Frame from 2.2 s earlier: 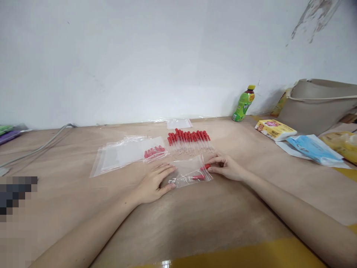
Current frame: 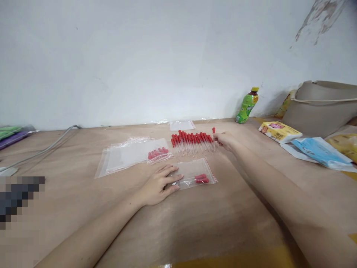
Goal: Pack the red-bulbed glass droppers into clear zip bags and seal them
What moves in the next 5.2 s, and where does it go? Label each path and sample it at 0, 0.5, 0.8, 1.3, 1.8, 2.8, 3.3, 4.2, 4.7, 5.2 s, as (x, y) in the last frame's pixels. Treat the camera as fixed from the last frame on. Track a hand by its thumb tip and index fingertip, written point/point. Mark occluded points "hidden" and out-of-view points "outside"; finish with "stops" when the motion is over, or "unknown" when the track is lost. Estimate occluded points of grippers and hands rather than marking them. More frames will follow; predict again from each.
red-bulbed glass dropper: (214, 138) (219, 156) (225, 154) (213, 164) (200, 171) (194, 173) (194, 173) (194, 173) (194, 173) hidden
red-bulbed glass dropper: hidden hidden hidden hidden hidden (212, 144) (212, 143) (218, 138) (218, 155) (201, 168)
right hand: (210, 133)/(214, 137) (216, 153)/(225, 144) (221, 152)/(230, 144) (215, 162)/(217, 161) (208, 170)/(209, 165) (217, 142)/(218, 140) (209, 143)/(211, 140) (215, 135)/(216, 134) (217, 153)/(224, 147) (208, 168)/(204, 165)

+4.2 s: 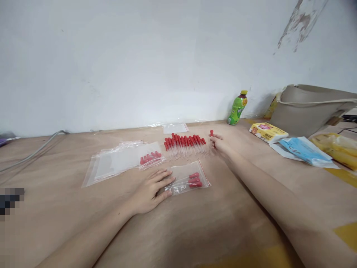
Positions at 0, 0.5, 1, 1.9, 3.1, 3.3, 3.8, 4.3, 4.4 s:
red-bulbed glass dropper: (211, 141) (211, 158) (195, 172) (187, 177) (187, 177) (187, 177) (187, 177) hidden hidden
red-bulbed glass dropper: hidden hidden (206, 146) (206, 146) (217, 158) (211, 160) (201, 168) (196, 172) (198, 171)
right hand: (208, 138)/(209, 137) (210, 156)/(217, 150) (203, 171)/(198, 168) (209, 153)/(208, 151) (215, 156)/(223, 149) (212, 157)/(216, 154) (209, 165)/(207, 163) (204, 173)/(203, 169) (205, 173)/(205, 169)

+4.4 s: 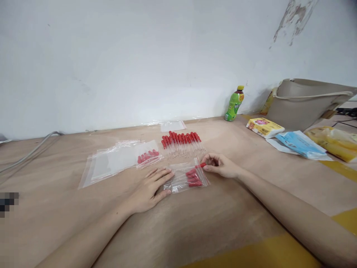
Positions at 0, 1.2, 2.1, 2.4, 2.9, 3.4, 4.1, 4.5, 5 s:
clear zip bag: (186, 176) (185, 175) (185, 175) (186, 175) (186, 175) (185, 175) (186, 176) (195, 153) (141, 152)
red-bulbed glass dropper: (196, 168) (186, 169) (183, 169) (183, 169) (183, 169) (183, 169) hidden hidden hidden
left hand: (170, 191)/(175, 174) (170, 191)/(176, 174) (169, 190)/(176, 174) (169, 191)/(176, 175) (170, 191)/(176, 174) (170, 191)/(176, 174) (170, 191)/(176, 174) (148, 164)/(150, 155) (125, 160)/(122, 152)
right hand: (203, 169)/(203, 166) (194, 165)/(196, 167) (202, 169)/(195, 167) (198, 164)/(193, 165) (195, 164)/(197, 169) (200, 161)/(201, 151) unknown

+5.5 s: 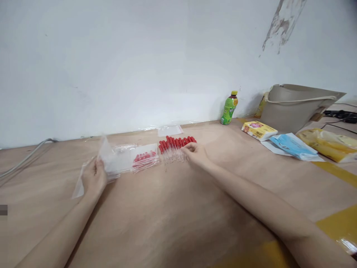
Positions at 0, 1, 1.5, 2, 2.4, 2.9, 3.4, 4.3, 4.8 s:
clear zip bag: (104, 159) (180, 185) (182, 183) (182, 182) stops
red-bulbed glass dropper: (197, 145) (204, 154) (208, 160) (198, 173) (196, 177) (192, 180) (189, 184) (186, 183) (187, 188)
left hand: (101, 160)/(106, 160) (165, 195)/(173, 188) (170, 197)/(176, 185) (170, 201)/(176, 183) (171, 200)/(177, 182) (172, 200)/(178, 183) (172, 200)/(178, 184) stops

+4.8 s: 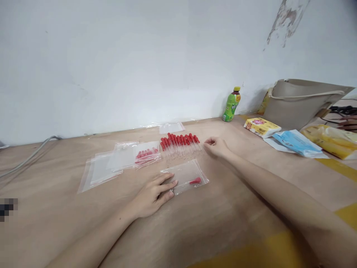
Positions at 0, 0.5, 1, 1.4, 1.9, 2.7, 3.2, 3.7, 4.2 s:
red-bulbed glass dropper: (199, 144) (198, 144) (207, 140) (213, 156) (202, 167) (191, 178) (186, 181) stops
red-bulbed glass dropper: hidden hidden hidden hidden hidden hidden (200, 145) (205, 151) (212, 159)
right hand: (204, 146)/(205, 146) (197, 143)/(199, 144) (205, 139)/(207, 140) (209, 158)/(219, 144) (207, 162)/(210, 159) (200, 176)/(197, 176) (204, 155)/(204, 156) unknown

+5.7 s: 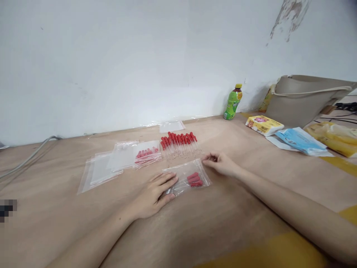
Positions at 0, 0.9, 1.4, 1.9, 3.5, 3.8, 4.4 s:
red-bulbed glass dropper: (197, 143) (207, 150) (214, 155) (198, 167) (184, 174) stops
red-bulbed glass dropper: hidden hidden hidden (197, 144) hidden (201, 140) (211, 151)

